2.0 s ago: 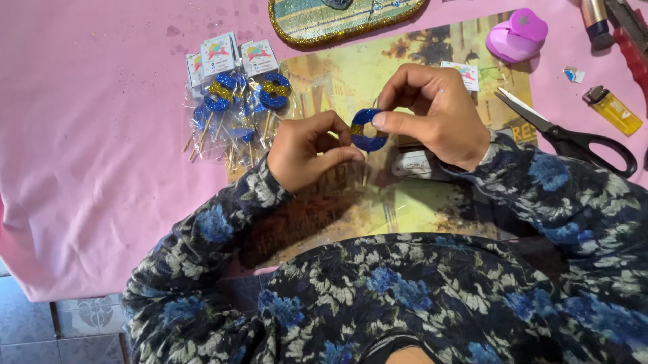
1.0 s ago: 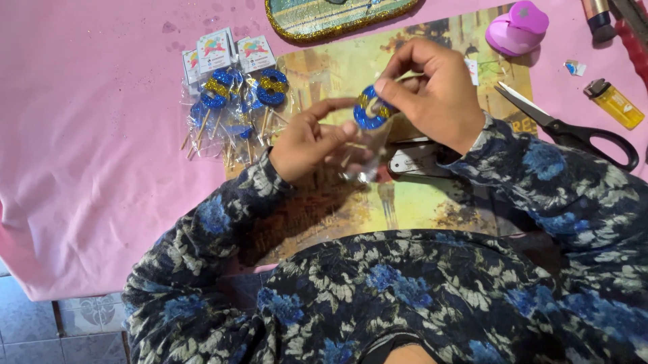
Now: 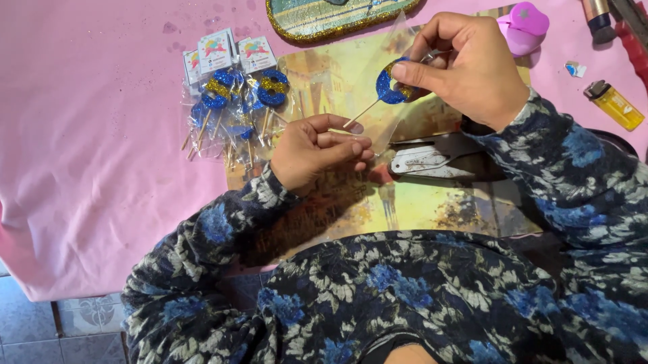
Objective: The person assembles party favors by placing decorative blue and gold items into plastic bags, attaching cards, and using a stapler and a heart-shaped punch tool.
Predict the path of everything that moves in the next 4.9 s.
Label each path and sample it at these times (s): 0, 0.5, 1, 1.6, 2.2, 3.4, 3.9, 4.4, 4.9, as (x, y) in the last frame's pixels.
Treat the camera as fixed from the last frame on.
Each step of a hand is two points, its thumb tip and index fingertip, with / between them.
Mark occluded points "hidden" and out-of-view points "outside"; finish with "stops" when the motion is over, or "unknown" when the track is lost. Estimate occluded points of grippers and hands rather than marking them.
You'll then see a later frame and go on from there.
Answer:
blue and gold glitter topper in clear bag: (395, 83) (393, 92) (383, 112) (370, 136) (362, 141) (355, 129) (358, 129) (353, 126) (354, 131)
left hand: (359, 146)/(359, 138) (351, 143)/(353, 129) (365, 161)/(370, 154) (368, 157)/(365, 119) (349, 125)/(348, 116) (337, 113)/(338, 104) (336, 115)/(335, 98) (340, 112)/(341, 99) (342, 115)/(346, 107)
right hand: (393, 68)/(414, 62) (390, 77)/(410, 68) (381, 88)/(393, 89) (370, 116)/(381, 91) (377, 109)/(390, 94) (371, 108)/(374, 103) (371, 108)/(381, 98) (368, 110)/(368, 98) (371, 111)/(367, 106)

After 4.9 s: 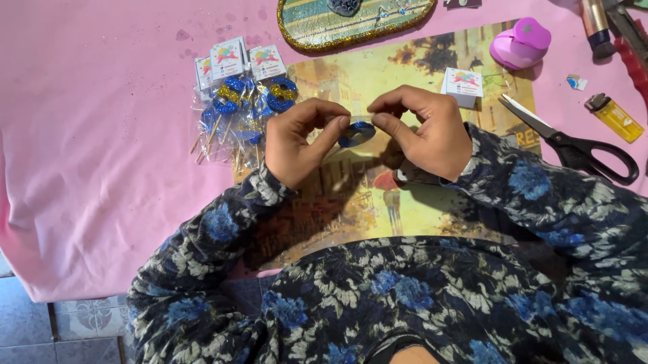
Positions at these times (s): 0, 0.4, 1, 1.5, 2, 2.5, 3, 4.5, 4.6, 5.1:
blue and gold glitter topper in clear bag: (357, 134) (357, 131) (360, 142) (352, 142) (350, 149) (363, 159) (364, 162) stops
white printed header card: (463, 83) (463, 83) (463, 83) (463, 83) (449, 92) (374, 107) (370, 113) (377, 122) stops
left hand: (346, 118)/(350, 111) (347, 121)/(343, 103) (352, 122)/(348, 108) (351, 119)/(347, 109) (343, 125)/(345, 119) (356, 135)/(356, 129) (355, 137)/(354, 128) (348, 130)/(350, 132) (349, 131)/(350, 133) (345, 127)/(349, 135)
right hand: (374, 116)/(370, 110) (370, 121)/(370, 108) (371, 125)/(369, 118) (366, 130)/(362, 117) (459, 105)/(458, 85) (377, 112)/(383, 95) (375, 130)/(377, 103) (377, 132)/(379, 113) stops

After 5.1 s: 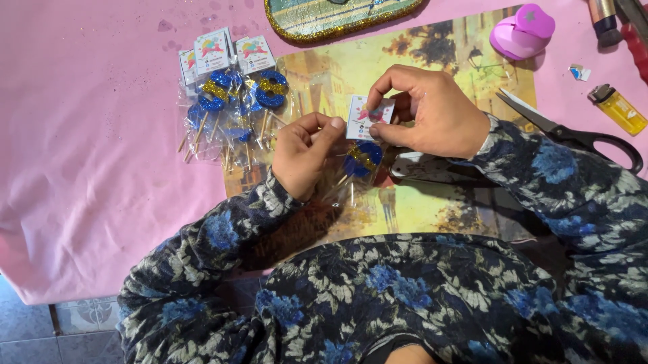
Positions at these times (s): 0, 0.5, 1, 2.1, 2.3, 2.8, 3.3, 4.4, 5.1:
blue and gold glitter topper in clear bag: (362, 160) (363, 159) (362, 161) (354, 168) (352, 168) (348, 156) stops
white printed header card: (370, 118) (369, 119) (368, 122) (375, 133) (376, 134) (367, 124) (368, 125) (368, 124) hidden
metal plier stapler: (435, 168) (435, 168) (435, 168) (480, 93) (464, 89) (413, 116) (400, 135) (421, 104) (403, 123)
left hand: (340, 123)/(344, 131) (356, 141)/(347, 130) (353, 135)/(348, 132) (358, 142)/(354, 135) (357, 143)/(354, 137) (351, 133)/(349, 127) (353, 135)/(349, 129) stops
right hand: (369, 127)/(370, 108) (368, 129)/(370, 109) (366, 130)/(369, 114) (505, 118)/(493, 78) (504, 101)/(465, 66) (455, 105)/(429, 83) (434, 113)/(421, 97) (455, 112)/(419, 56) (443, 103)/(432, 85)

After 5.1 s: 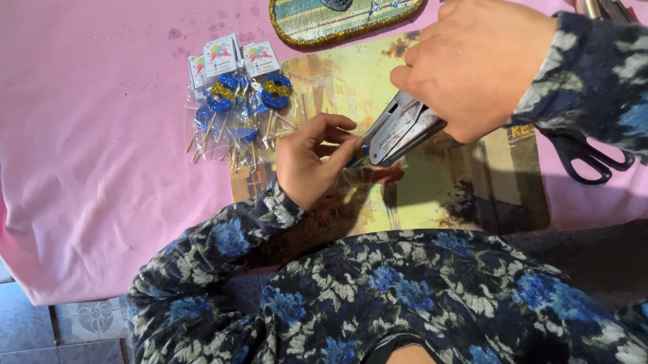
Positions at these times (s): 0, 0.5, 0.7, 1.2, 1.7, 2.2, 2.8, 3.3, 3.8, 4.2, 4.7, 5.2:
blue and gold glitter topper in clear bag: (355, 160) (351, 166) (350, 167) (350, 170) (333, 132) (223, 93) (193, 97) (188, 76) stops
white printed header card: hidden hidden hidden hidden (346, 91) (203, 47) (178, 55) (194, 41) stops
metal plier stapler: (407, 125) (396, 135) (394, 136) (393, 141) (476, 82) (435, 139) (436, 133) (446, 130) stops
pink heart-shaped craft punch: (515, 24) (515, 24) (515, 24) (515, 24) (515, 24) (515, 24) (515, 24) (515, 24) (504, 31) (406, 65) (425, 60) (416, 47)
bagged glitter topper with stapled card: (223, 90) (223, 90) (223, 90) (223, 90) (223, 90) (223, 90) (223, 90) (237, 94) (225, 110) (355, 169) (366, 165) (368, 169)
left hand: (359, 140)/(352, 127) (359, 141)/(354, 135) (357, 139)/(354, 136) (359, 142)/(357, 137) (322, 102)/(322, 96) (186, 66)/(181, 63) (211, 76)/(198, 66) (237, 87)/(206, 62) (228, 94)/(229, 83) (369, 138)/(369, 125) (372, 130)/(376, 132) (376, 135)/(383, 132)
right hand: (448, 105)/(436, 87) (438, 115)/(434, 100) (435, 119)/(433, 101) (433, 117)/(446, 108) (510, 106)/(505, 49) (418, 178)/(436, 110) (421, 172)/(440, 101) (633, 17)/(625, 8) (516, 24)/(529, 13) (419, 45)/(394, 48) (474, 7)/(399, 61) (452, 41)/(425, 17)

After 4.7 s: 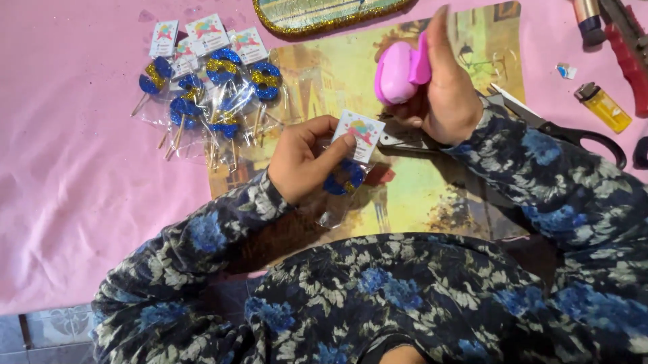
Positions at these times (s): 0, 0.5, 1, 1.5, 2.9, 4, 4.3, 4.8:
pink heart-shaped craft punch: (402, 71) (393, 58) (399, 90) (395, 92) (380, 91) (387, 123) stops
bagged glitter topper with stapled card: (345, 175) (348, 179) (349, 180) (349, 183) (347, 188) (351, 186) stops
left hand: (353, 137)/(357, 139) (357, 142)/(365, 138) (359, 144)/(364, 144) (362, 149)/(365, 150) (362, 157)/(360, 164) (363, 156)/(365, 157) (364, 157)/(363, 153) (362, 156)/(351, 147)
right hand: (450, 18)/(379, 68) (430, 51)/(403, 25) (406, 79)/(372, 86) (399, 57)/(370, 72) (397, 118)/(372, 67) (373, 94)/(376, 115) (369, 99)/(372, 114) (375, 87)/(379, 123)

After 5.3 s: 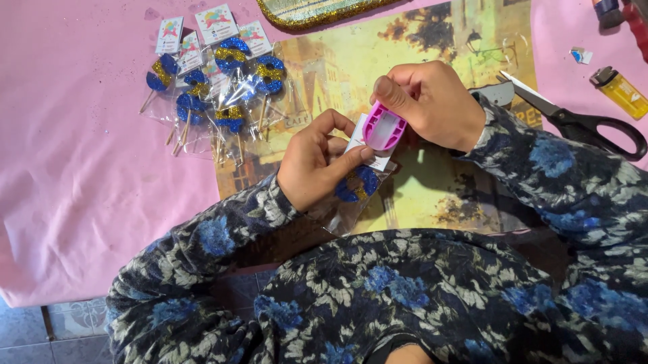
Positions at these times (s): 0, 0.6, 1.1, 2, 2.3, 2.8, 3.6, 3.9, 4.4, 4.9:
pink heart-shaped craft punch: (385, 125) (386, 131) (383, 133) (382, 130) (382, 130) (380, 130) (367, 137) (363, 137) (363, 139) (349, 151)
left hand: (369, 151)/(355, 142) (377, 160)/(365, 125) (377, 163)/(367, 123) (375, 161)/(365, 122) (375, 161)/(365, 122) (374, 160)/(364, 123) (378, 163)/(364, 129) (377, 160)/(360, 139) (375, 162)/(356, 144) (376, 163)/(355, 142)
right hand: (376, 87)/(385, 117) (377, 96)/(370, 128) (376, 105)/(365, 118) (377, 118)/(358, 114) (377, 119)/(359, 113) (374, 119)/(361, 113) (364, 135)/(360, 115) (359, 141)/(358, 120) (352, 138)/(353, 124) (333, 98)/(358, 124)

